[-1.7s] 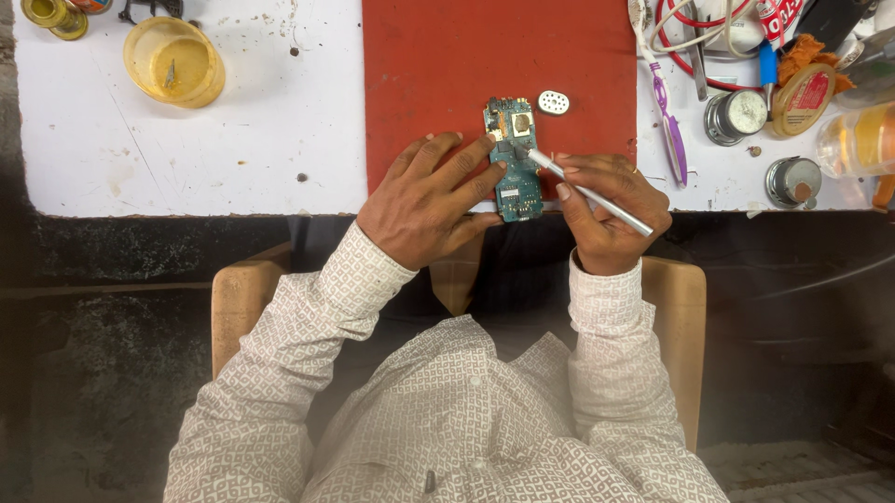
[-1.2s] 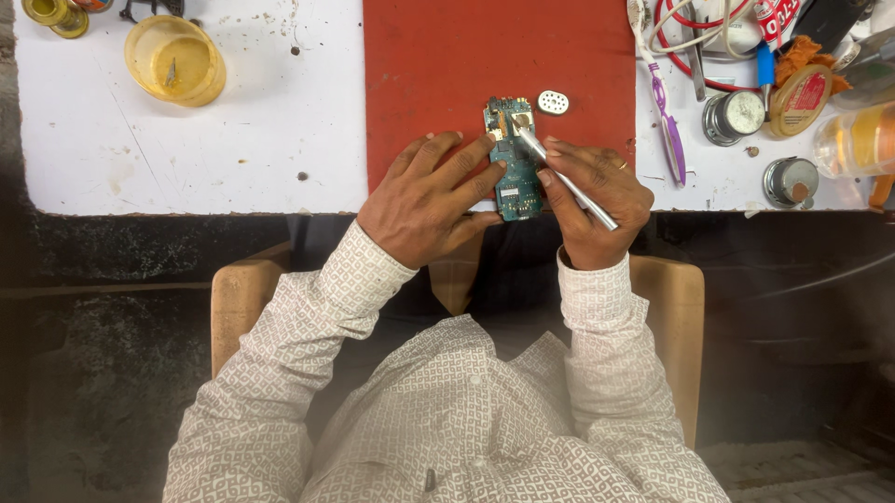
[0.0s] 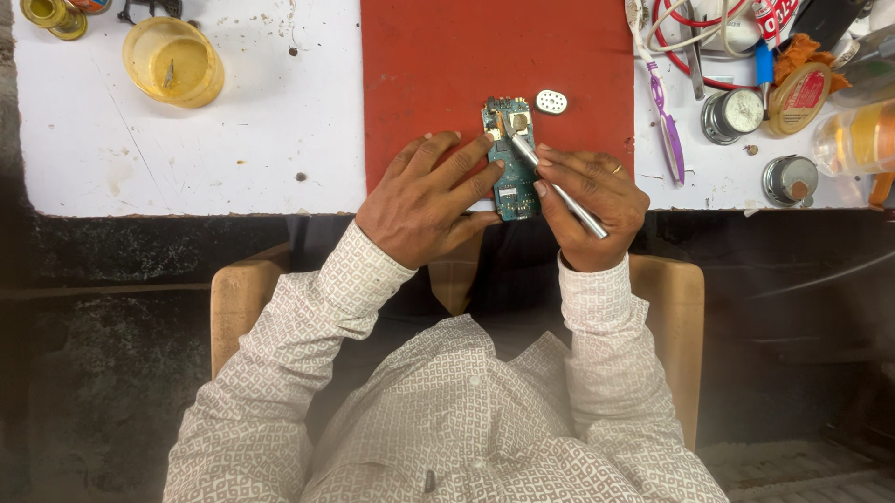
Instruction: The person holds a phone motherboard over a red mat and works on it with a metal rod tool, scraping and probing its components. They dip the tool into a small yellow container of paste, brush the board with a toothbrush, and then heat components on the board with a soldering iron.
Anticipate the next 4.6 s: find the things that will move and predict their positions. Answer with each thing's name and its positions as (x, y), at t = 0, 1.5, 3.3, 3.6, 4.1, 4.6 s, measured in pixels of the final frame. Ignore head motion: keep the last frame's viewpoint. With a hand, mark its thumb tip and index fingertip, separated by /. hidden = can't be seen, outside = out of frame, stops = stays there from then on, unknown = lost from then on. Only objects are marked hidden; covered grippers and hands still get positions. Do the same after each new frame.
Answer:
silver craft knife: (552, 182) (593, 53) (574, 73) stops
dark gray soldering iron: hidden hidden hidden (648, 234) (617, 193) (600, 193)
left hand: (497, 224)/(497, 163) (496, 208)/(491, 154) (456, 121)/(446, 108) (460, 132)/(450, 128) (470, 139)/(460, 132) (477, 164)/(476, 149)
right hand: (540, 180)/(543, 163) (591, 81)/(585, 61) outside (657, 240)/(678, 236) (611, 187)/(608, 172) (589, 172)/(594, 172)

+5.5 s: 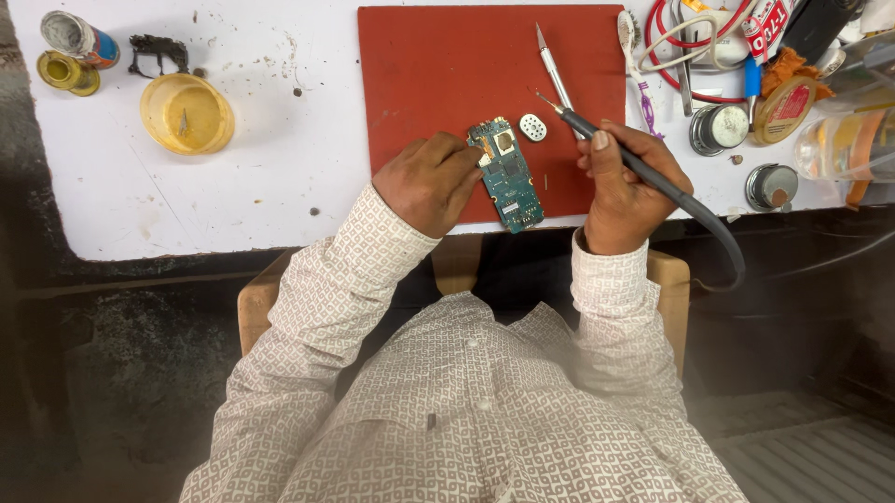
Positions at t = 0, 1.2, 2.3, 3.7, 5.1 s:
dark gray soldering iron: (618, 152) (562, 201) (632, 173) (570, 176) (567, 180)
yellow paste container: (187, 115) (398, 152) (241, 106) stops
left hand: (476, 175)/(474, 156) (430, 166)/(357, 103) (371, 152)/(346, 126) (464, 140)/(447, 142) (463, 142)/(446, 144)
right hand: (602, 130)/(608, 124) (556, 195)/(552, 174) (630, 158)/(618, 152) (546, 158)/(548, 154) (545, 161)/(547, 155)

